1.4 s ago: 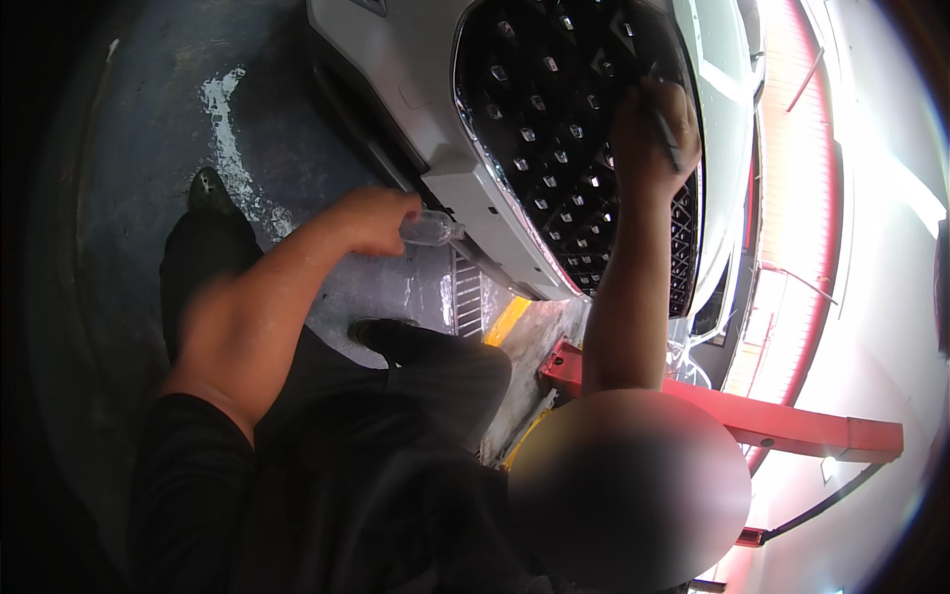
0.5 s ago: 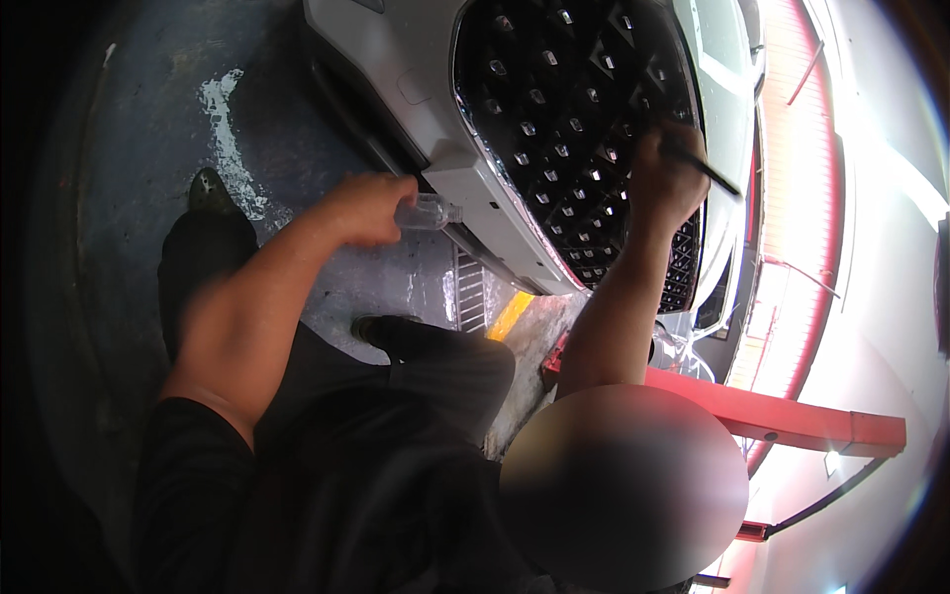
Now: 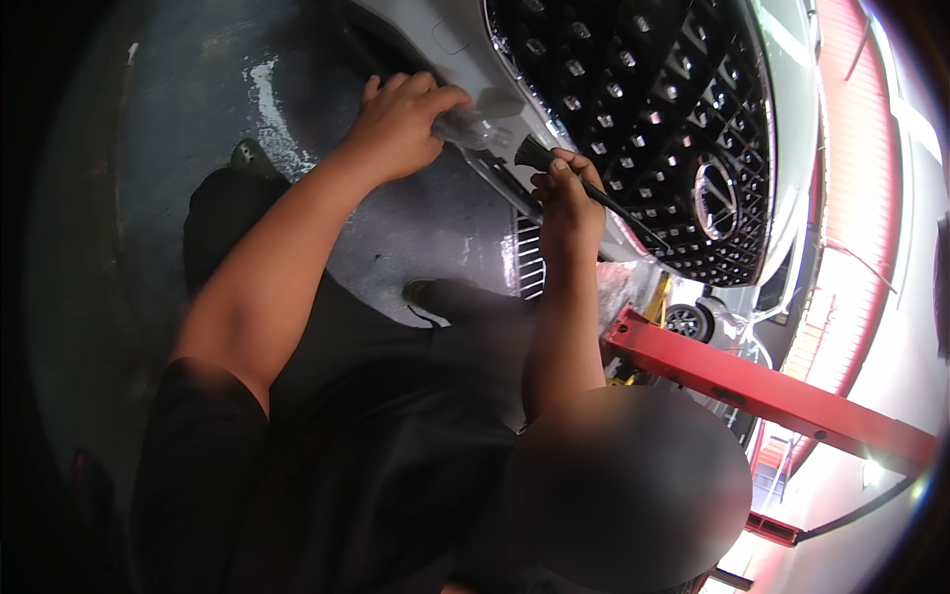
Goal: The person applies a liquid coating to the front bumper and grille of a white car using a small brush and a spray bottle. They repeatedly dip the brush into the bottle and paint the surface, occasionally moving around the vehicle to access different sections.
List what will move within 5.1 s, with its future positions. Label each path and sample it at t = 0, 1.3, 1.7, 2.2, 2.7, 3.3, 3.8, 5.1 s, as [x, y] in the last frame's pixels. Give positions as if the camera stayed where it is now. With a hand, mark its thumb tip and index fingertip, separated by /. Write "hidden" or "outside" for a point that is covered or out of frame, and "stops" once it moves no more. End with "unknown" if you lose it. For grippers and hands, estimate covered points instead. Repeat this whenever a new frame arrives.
small clear plastic bottle: [460, 126] [460, 133] [461, 135] [461, 132] [445, 96] [447, 88] [444, 91] [468, 108]
black detailing brush: [594, 193] [554, 195] [552, 196] [550, 196] [509, 190] [575, 188] outside outside
left hand: [429, 134]/[461, 104] [432, 109]/[475, 103] [436, 108]/[475, 103] [434, 109]/[473, 104] [416, 119]/[446, 82] [431, 121]/[441, 73] [428, 123]/[447, 79] [439, 137]/[465, 94]
right hand: [558, 161]/[556, 153] [517, 165]/[508, 162] [514, 164]/[504, 162] [514, 164]/[503, 162] [472, 175]/[476, 179] [548, 155]/[545, 148] outside outside

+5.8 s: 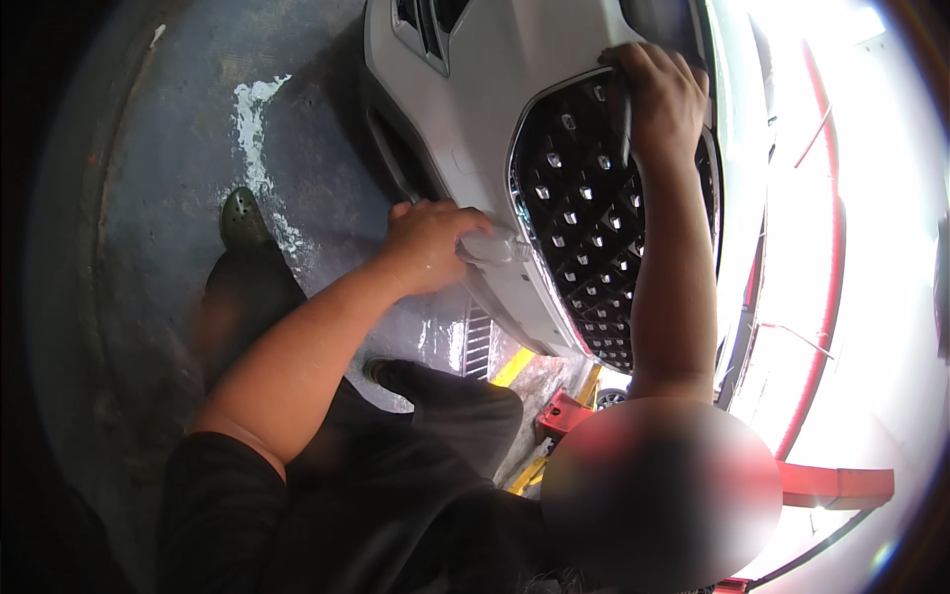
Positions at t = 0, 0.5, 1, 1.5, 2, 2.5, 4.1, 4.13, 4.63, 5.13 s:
small clear plastic bottle: [482, 247] [479, 245] [477, 243] [486, 269] [467, 313] [429, 315] [400, 321] [403, 321] [406, 319] [425, 317]
black detailing brush: [625, 104] [578, 78] [575, 87] [523, 134] [557, 251] [506, 217] [542, 155] [553, 146] [575, 102] [596, 156]
left hand: [456, 264]/[483, 231] [448, 263]/[476, 229] [445, 261]/[472, 227] [444, 279]/[477, 256] [425, 312]/[464, 301] [398, 320]/[432, 304] [385, 340]/[420, 320] [386, 341]/[420, 319] [386, 340]/[422, 315] [398, 329]/[432, 309]
right hand: [643, 81]/[633, 69] [603, 62]/[598, 53] [584, 69]/[576, 64] [542, 102]/[536, 95] [525, 219]/[535, 209] [507, 191]/[520, 177] [555, 109]/[576, 110] [566, 100]/[587, 102] [572, 76]/[586, 86] [615, 131]/[630, 130]

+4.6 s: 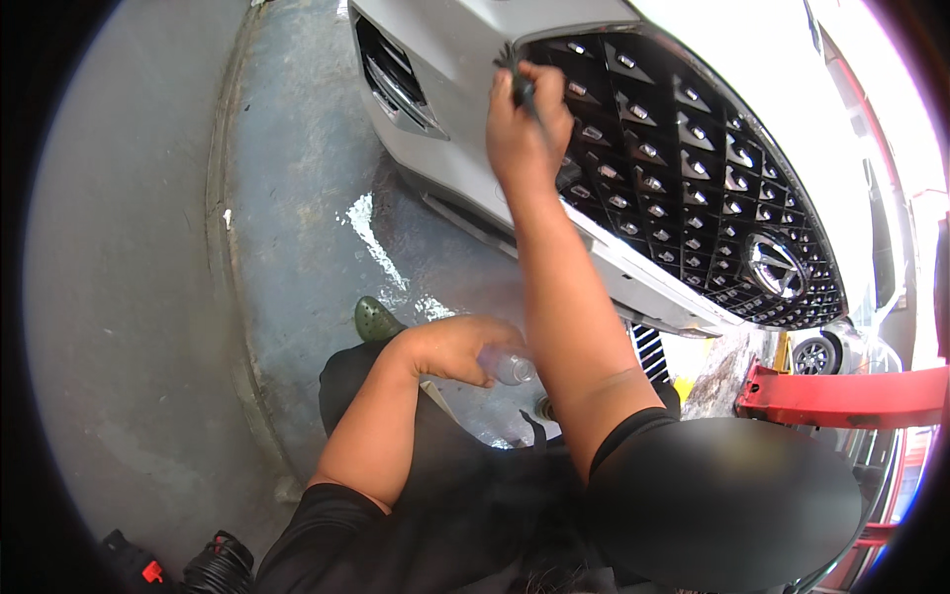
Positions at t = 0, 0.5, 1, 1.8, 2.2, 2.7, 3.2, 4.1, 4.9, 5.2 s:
small clear plastic bottle: [502, 364] [526, 355] [537, 357] [543, 348] [543, 347] [549, 349] [548, 351] [551, 348] [548, 356] [539, 351]
black detailing brush: [527, 98] [574, 135] [578, 96] [637, 75] [579, 80] [572, 126] [606, 115] [565, 102] [584, 117] [548, 136]
left hand: [487, 387]/[518, 355] [503, 373]/[532, 345] [507, 375]/[538, 348] [504, 366]/[539, 344] [502, 361]/[538, 338] [507, 362]/[544, 339] [507, 361]/[543, 340] [509, 360]/[546, 339] [509, 369]/[540, 345] [504, 370]/[531, 342]
right hand: [502, 81]/[525, 76] [573, 98]/[581, 87] [588, 72]/[577, 68] [591, 80]/[577, 67] [577, 69]/[557, 66] [588, 96]/[567, 94] [606, 109]/[586, 96] [561, 103]/[566, 85] [549, 72]/[562, 64] [507, 90]/[519, 91]

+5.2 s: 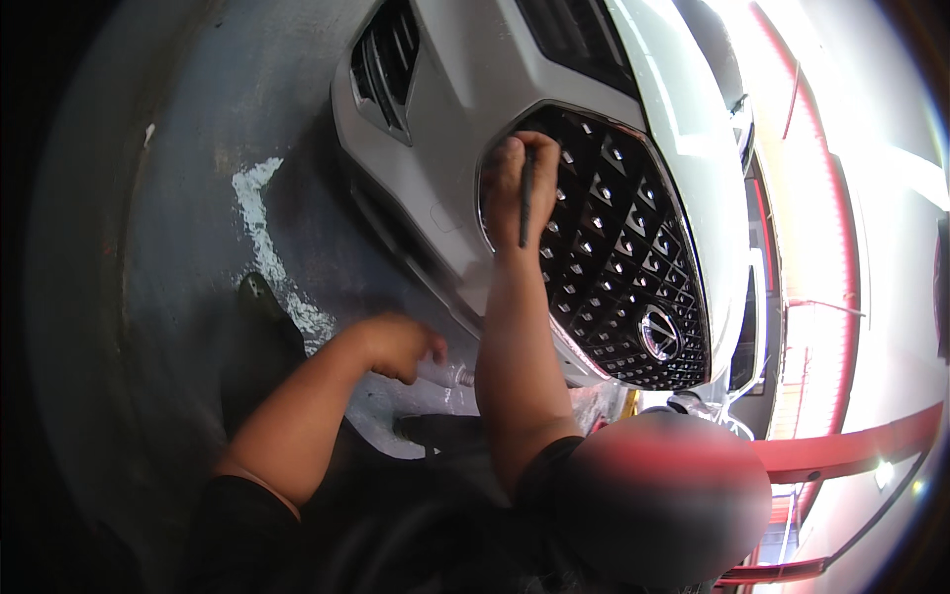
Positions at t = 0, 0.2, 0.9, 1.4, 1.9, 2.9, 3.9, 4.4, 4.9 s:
small clear plastic bottle: [438, 368] [428, 364] [416, 365] [417, 363] [417, 368] [409, 367] [426, 370] [416, 352] [423, 311]
black detailing brush: [527, 186] [492, 146] [488, 132] [491, 161] [495, 141] [483, 139] [504, 164] [505, 197] [525, 363]
left hand: [403, 380]/[430, 359] [398, 379]/[425, 358] [388, 379]/[415, 360] [390, 380]/[419, 358] [391, 382]/[418, 361] [385, 380]/[416, 359] [396, 381]/[422, 359] [389, 369]/[413, 346] [416, 334]/[431, 298]
right hand: [515, 135]/[520, 139] [508, 122]/[515, 120] [498, 115]/[514, 121] [490, 132]/[502, 134] [505, 116]/[524, 118] [505, 124]/[527, 120] [500, 144]/[520, 130] [493, 172]/[510, 158] [510, 344]/[506, 328]

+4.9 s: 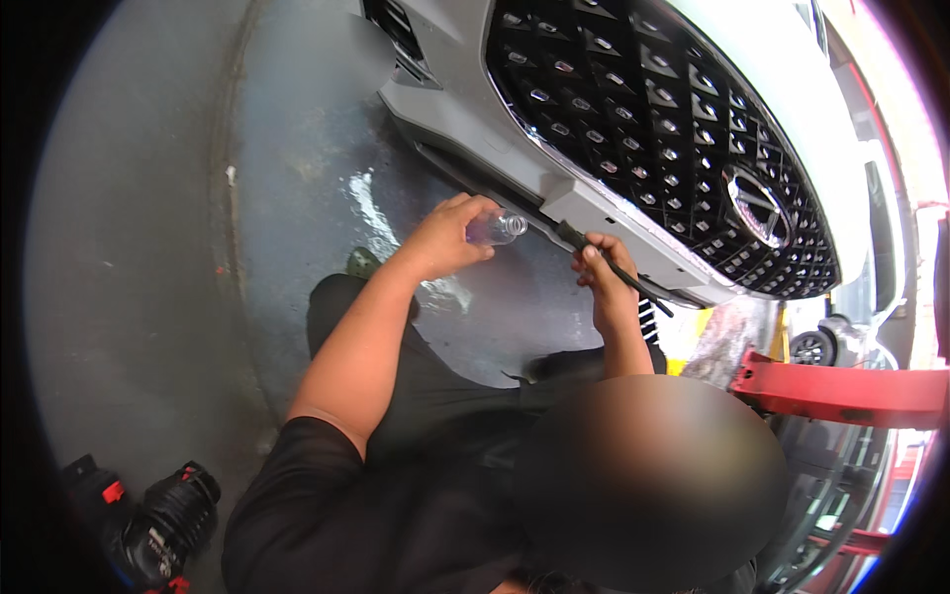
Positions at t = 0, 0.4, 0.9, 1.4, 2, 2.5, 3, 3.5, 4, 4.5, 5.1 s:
small clear plastic bottle: [488, 229] [500, 252] [529, 268] [523, 267] [526, 267] [524, 267] [507, 257] [446, 199] [453, 206] [466, 209] [458, 205]
black detailing brush: [613, 267] [610, 294] [625, 306] [617, 304] [615, 303] [611, 303] [616, 297] [609, 210] [487, 100] [507, 112] [475, 83]
left hand: [486, 254]/[495, 214] [494, 271]/[508, 232] [510, 283]/[536, 252] [499, 275]/[533, 249] [497, 271]/[537, 248] [494, 269]/[535, 247] [499, 283]/[507, 242] [460, 223]/[445, 189] [465, 225]/[452, 192] [472, 232]/[461, 195] [470, 231]/[458, 196]
right hand: [590, 247]/[587, 233] [608, 285]/[591, 272] [607, 292]/[588, 283] [599, 289]/[581, 283] [598, 288]/[580, 283] [595, 287]/[578, 280] [598, 285]/[582, 281] [588, 188]/[583, 172] [499, 66]/[496, 56] [513, 88]/[515, 73] [475, 99]/[483, 57]

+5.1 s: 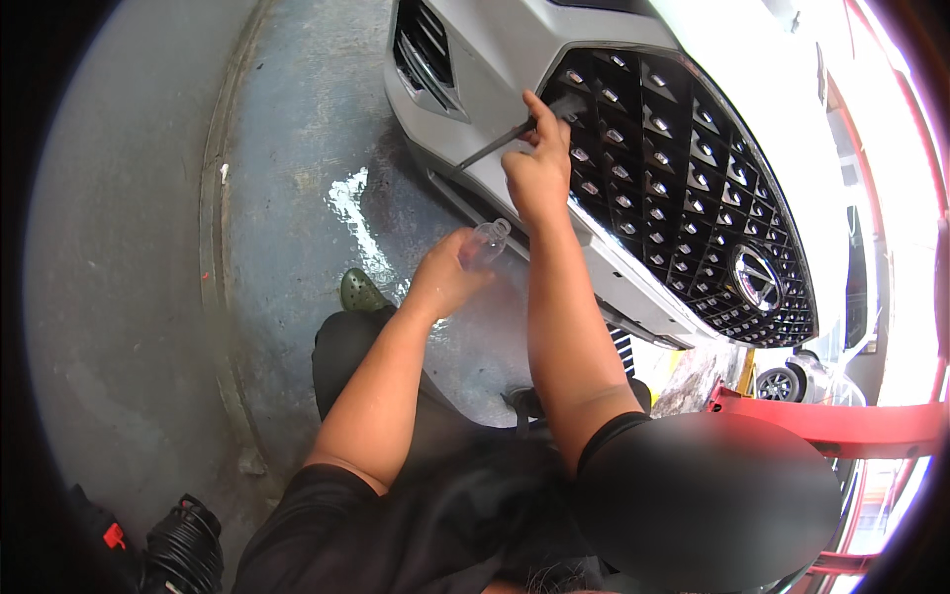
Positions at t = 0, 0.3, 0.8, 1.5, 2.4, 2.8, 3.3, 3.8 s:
small clear plastic bottle: [479, 248] [480, 249] [477, 246] [478, 246] [480, 244] [498, 245] [505, 241] [512, 236]
black detailing brush: [520, 129] [545, 172] [512, 136] [536, 159] [554, 182] [596, 216] [597, 148] [581, 63]
left hand: [490, 276]/[480, 239] [487, 277]/[478, 242] [482, 275]/[474, 242] [484, 276]/[475, 241] [486, 274]/[478, 239] [498, 274]/[488, 239] [506, 271]/[498, 237] [511, 270]/[501, 237]
right hand: [517, 146]/[531, 103] [561, 139]/[569, 129] [547, 95]/[555, 91] [591, 125]/[579, 119] [578, 161]/[579, 148] [607, 200]/[600, 158] [568, 123]/[585, 101] [567, 86]/[579, 75]

